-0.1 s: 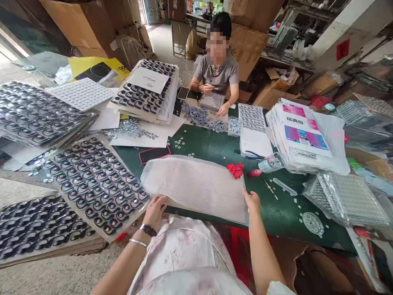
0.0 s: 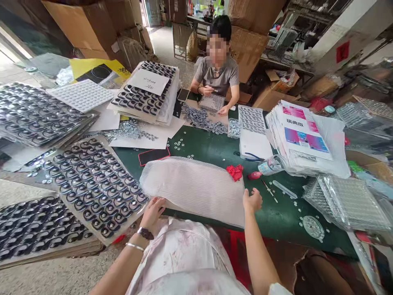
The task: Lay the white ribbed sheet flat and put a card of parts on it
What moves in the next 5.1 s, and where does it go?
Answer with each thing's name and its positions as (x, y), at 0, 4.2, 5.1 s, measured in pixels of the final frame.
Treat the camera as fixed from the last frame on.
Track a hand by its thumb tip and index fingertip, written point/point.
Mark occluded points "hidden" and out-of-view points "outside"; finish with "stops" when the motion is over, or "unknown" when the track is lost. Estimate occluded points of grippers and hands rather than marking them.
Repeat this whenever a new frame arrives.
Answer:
white ribbed sheet: (194, 190) (200, 186) (201, 194)
left hand: (162, 201)/(158, 199) (187, 200)/(183, 199) (199, 188)/(202, 185)
right hand: (244, 189)/(248, 188) (233, 164)/(234, 158) (207, 219)/(201, 215)

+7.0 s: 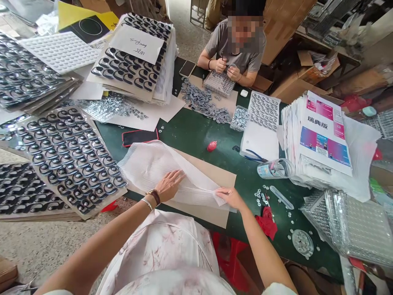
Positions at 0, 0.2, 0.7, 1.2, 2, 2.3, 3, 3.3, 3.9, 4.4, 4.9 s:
white ribbed sheet: (175, 175) (179, 180) (180, 182) (184, 185) (190, 178) (193, 178) (179, 169) (178, 167) (166, 173) (169, 172) (169, 171)
small red glue bottle: (212, 146) (212, 146) (212, 146) (212, 146) (212, 146) (212, 146) (212, 143) (227, 137) stops
phone in red case: (140, 138) (140, 138) (140, 138) (140, 138) (140, 138) (140, 138) (140, 138) (140, 138) (140, 136) (137, 139) (123, 116)
left hand: (175, 184)/(186, 176) (174, 185)/(185, 177) (194, 170)/(197, 159) unknown
right hand: (216, 194)/(214, 194) (224, 179)/(222, 181) (227, 169)/(226, 169) (221, 178)/(228, 174) (228, 163)/(231, 165) (229, 160)/(233, 162) (206, 144)/(212, 142) (222, 137)/(229, 138) (128, 142)/(121, 133) (134, 146)/(125, 135) (121, 111)/(123, 108)

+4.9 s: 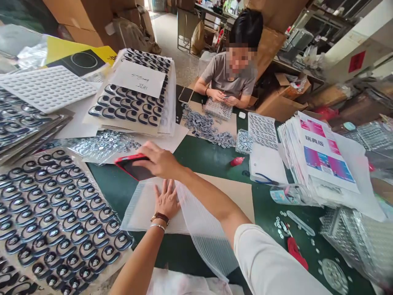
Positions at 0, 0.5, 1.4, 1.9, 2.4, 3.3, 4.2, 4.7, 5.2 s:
white ribbed sheet: (184, 213) (189, 211) (214, 219) (198, 206) (198, 203) (202, 204) (200, 182) (207, 180) (212, 183)
plain brown cardboard sheet: (221, 197) (221, 197) (221, 197) (221, 197) (221, 197) (204, 202) (200, 183) (204, 182) (204, 188)
phone in red case: (136, 166) (278, 258) (278, 259) (278, 260) (278, 260) (278, 260) (278, 260) (278, 260) (277, 253)
left hand: (182, 195)/(179, 183) (184, 192)/(182, 178) (187, 198)/(183, 183) (182, 177)/(177, 168) (182, 176)/(177, 166) (172, 174)/(173, 169) (200, 167)/(197, 155) (206, 171)/(200, 157) (207, 171)/(199, 157)
right hand: (135, 162)/(135, 156) (279, 234)/(278, 234) (251, 204)/(248, 202) (250, 189)/(251, 186) (248, 192)/(245, 187) (245, 187)/(251, 185) (251, 180)/(248, 174) (253, 184)/(256, 178) (272, 245)/(290, 249)

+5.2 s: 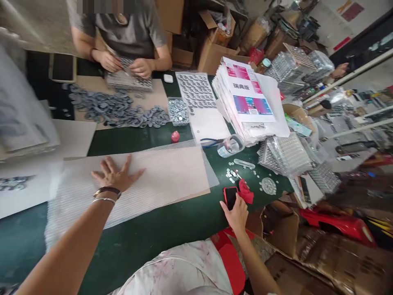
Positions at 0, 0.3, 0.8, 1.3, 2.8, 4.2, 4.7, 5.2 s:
white ribbed sheet: (138, 187) (134, 187) (133, 190) (142, 190) (148, 195) stops
phone in red case: (232, 199) (232, 203) (202, 153) (198, 146) (201, 149) stops
card of dark metal parts: outside outside outside outside outside outside (138, 287) (155, 256)
left hand: (142, 169)/(127, 157) (140, 170)/(125, 157) (140, 172)/(126, 159) (126, 176)/(112, 163) outside unknown
right hand: (224, 199)/(238, 192) (225, 203)/(235, 192) (195, 158)/(199, 144) (191, 155)/(192, 148) outside outside (202, 271)/(203, 241) (216, 235)/(218, 226)

